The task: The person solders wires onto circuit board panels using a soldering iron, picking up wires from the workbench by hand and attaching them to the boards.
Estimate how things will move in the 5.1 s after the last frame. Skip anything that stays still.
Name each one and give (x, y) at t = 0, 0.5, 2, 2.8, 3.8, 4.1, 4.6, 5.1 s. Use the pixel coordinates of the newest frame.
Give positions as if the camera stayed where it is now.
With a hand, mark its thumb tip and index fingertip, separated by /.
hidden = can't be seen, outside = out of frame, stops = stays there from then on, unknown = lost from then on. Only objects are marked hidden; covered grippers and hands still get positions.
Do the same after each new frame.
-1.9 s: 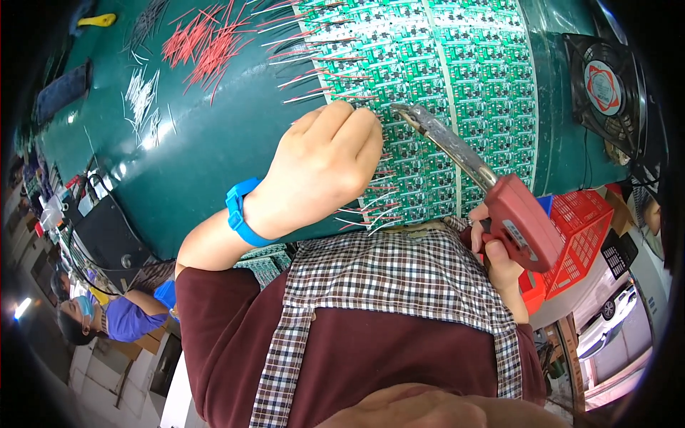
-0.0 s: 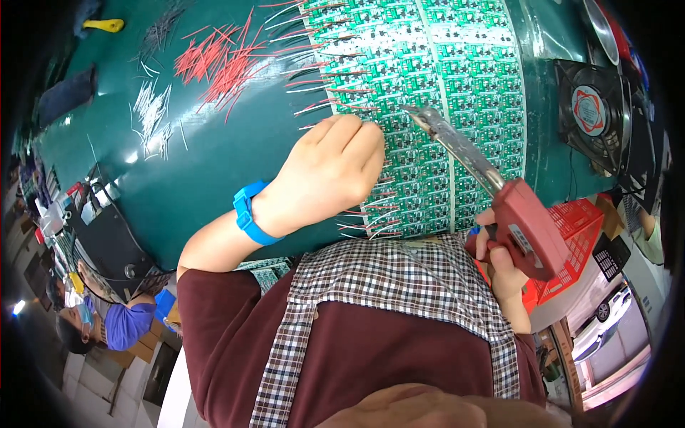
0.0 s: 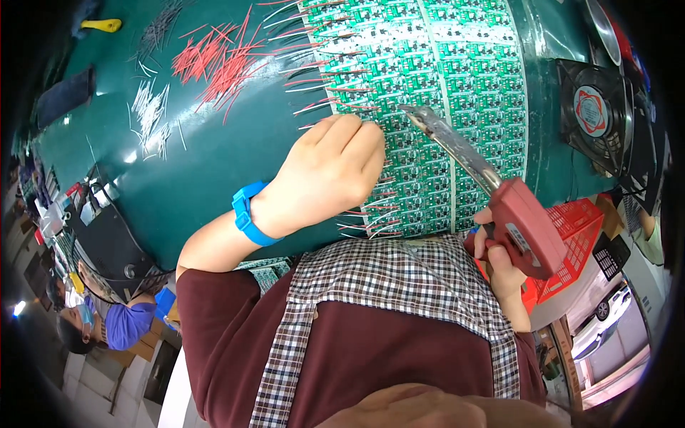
red soldering gun: (512, 207) (504, 204) (505, 204) (507, 184) (496, 181) (524, 187) (532, 197) (504, 179)
left hand: (360, 157)/(377, 136) (352, 151)/(374, 125) (350, 146)/(370, 124) (347, 130)/(367, 107) (349, 126)/(368, 106) (348, 124)/(367, 104) (346, 101)/(367, 85) (346, 125)/(369, 102)
right hand: (484, 251)/(493, 201) (482, 250)/(483, 199) (481, 247)/(481, 205) (490, 231)/(489, 183) (481, 229)/(477, 205) (502, 232)/(503, 183) (508, 240)/(518, 195) (488, 230)/(491, 181)

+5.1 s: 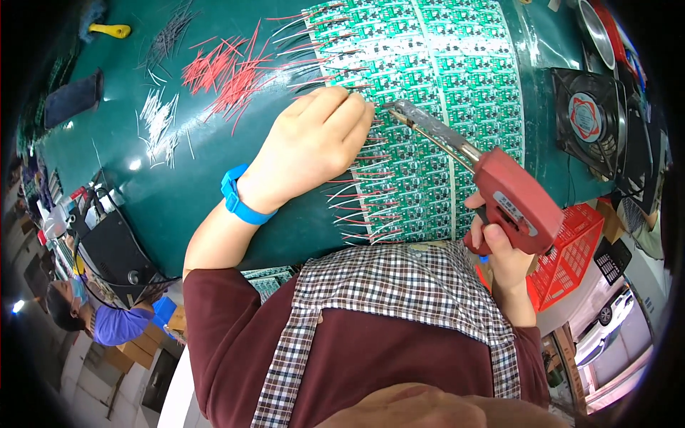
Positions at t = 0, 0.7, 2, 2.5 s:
red soldering gun: (500, 178) (497, 176) (597, 223) hidden
left hand: (347, 128)/(369, 106) (346, 131)/(371, 108) (356, 111)/(380, 92) (338, 96)/(352, 84)
right hand: (485, 227)/(488, 181) (486, 223)/(488, 179) (597, 240)/(600, 217) unknown

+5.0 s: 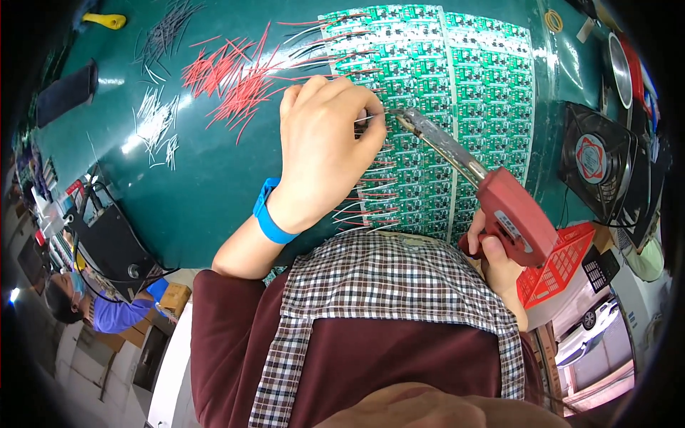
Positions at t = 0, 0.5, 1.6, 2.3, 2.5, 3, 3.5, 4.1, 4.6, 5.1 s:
red soldering gun: (502, 197) (497, 199) (534, 199) (539, 193) (540, 190) (544, 190) (540, 190) (513, 183) (468, 186) (527, 179)
short white wire: (366, 119) (367, 118) (334, 120) (334, 120) (334, 120) (334, 120) (334, 120) (334, 120) hidden hidden
small bunch of white wires: hidden hidden (167, 114) (153, 133) (151, 129) (187, 128) (244, 130) (460, 232) (445, 200) (372, 91)
left hand: (372, 117)/(372, 115) (372, 116)/(372, 115) (177, 105)/(168, 99) (163, 117)/(161, 111) (158, 118)/(155, 114) (173, 147)/(176, 136) (230, 139)/(236, 105) (457, 230)/(465, 209) (436, 201)/(439, 198) (350, 117)/(376, 97)
right hand: (481, 238)/(475, 210) (475, 240)/(477, 209) (511, 236)/(509, 195) (520, 231)/(515, 193) (520, 229)/(518, 191) (523, 232)/(521, 187) (509, 229)/(516, 185) (461, 221)/(496, 166) (473, 216)/(497, 177) (504, 235)/(508, 177)

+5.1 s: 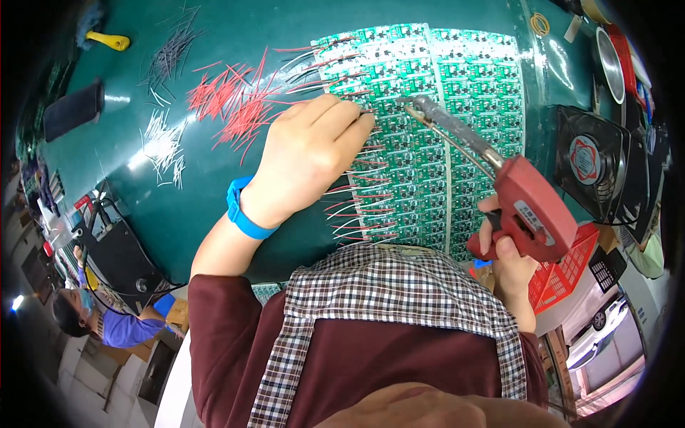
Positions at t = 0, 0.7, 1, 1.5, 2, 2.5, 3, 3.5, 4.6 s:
red soldering gun: (520, 187) (503, 208) (506, 207) (516, 205) (524, 193) (509, 184) (515, 184) (518, 170) (501, 162)
left hand: (346, 137)/(370, 117) (348, 149)/(373, 128) (350, 148)/(373, 125) (354, 145)/(374, 121) (359, 144)/(379, 124) (345, 124)/(371, 105) (351, 122)/(373, 100) (352, 116)/(363, 99) (353, 102)/(363, 87)
right hand: (500, 244)/(502, 187) (480, 254)/(481, 218) (479, 254)/(480, 219) (492, 251)/(493, 204) (507, 245)/(505, 191) (488, 236)/(487, 201) (496, 232)/(491, 189) (496, 223)/(495, 178) (486, 213)/(487, 173)

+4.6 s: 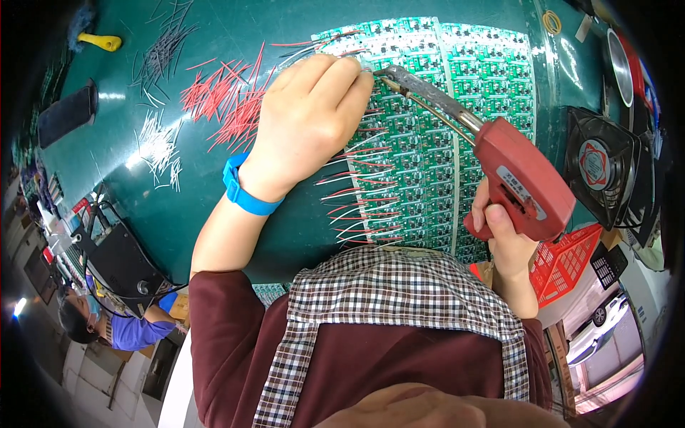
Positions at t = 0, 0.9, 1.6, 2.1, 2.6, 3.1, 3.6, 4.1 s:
red soldering gun: (503, 154) (554, 140) (525, 110) (511, 123) (511, 124) (522, 123) (530, 116) (517, 120)
small bunch of white wires: hidden (175, 136) hidden hidden hidden hidden (352, 59) (358, 52)
left hand: (350, 95)/(361, 79) (183, 130)/(177, 127) (337, 74)/(356, 50) (344, 76)/(353, 62) (346, 75)/(353, 59) (350, 65)/(364, 55) (339, 80)/(360, 58) (341, 76)/(355, 59)
right hand: (488, 207)/(489, 166) (539, 186)/(546, 138) (516, 164)/(517, 113) (498, 178)/(499, 138) (502, 180)/(502, 133) (512, 180)/(511, 127) (523, 172)/(521, 119) (511, 177)/(506, 126)

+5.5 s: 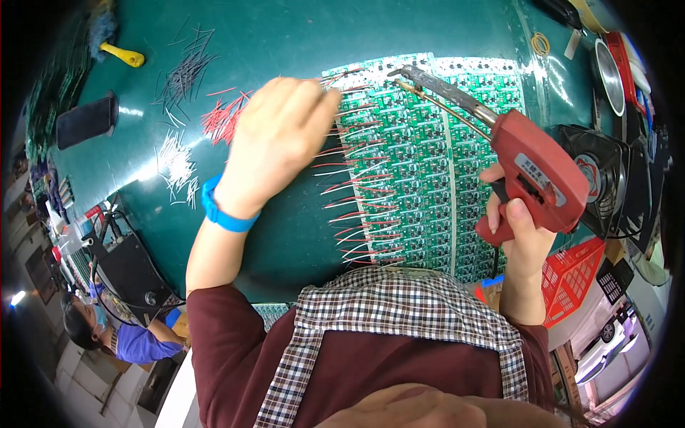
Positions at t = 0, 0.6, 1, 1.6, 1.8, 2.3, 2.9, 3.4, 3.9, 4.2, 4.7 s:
red soldering gun: (520, 147) (504, 127) (499, 124) (530, 127) (537, 130) (553, 142) (557, 152) (568, 159) (565, 156) (570, 161) (571, 166)
bunch of red wires: (222, 120) (222, 120) (222, 120) (222, 120) (222, 120) (222, 120) (244, 114) (220, 114) (208, 117) (224, 110) (223, 107)
left hand: (319, 115)/(330, 96) (339, 93)/(359, 75) (340, 94)/(356, 77) (338, 95)/(355, 77) (340, 98)/(354, 83) (172, 86)/(163, 68) (239, 124)/(232, 113) (221, 113)/(222, 99) (217, 113)/(211, 94) (233, 111)/(228, 97) (228, 109)/(226, 96)
right hand: (512, 201)/(513, 148) (499, 178)/(496, 140) (496, 176)/(497, 132) (522, 176)/(522, 132) (527, 182)/(529, 131) (546, 183)/(547, 142) (548, 192)/(556, 150) (557, 196)/(565, 155) (556, 190)/(553, 156) (560, 193)/(560, 159) (557, 204)/(568, 163)

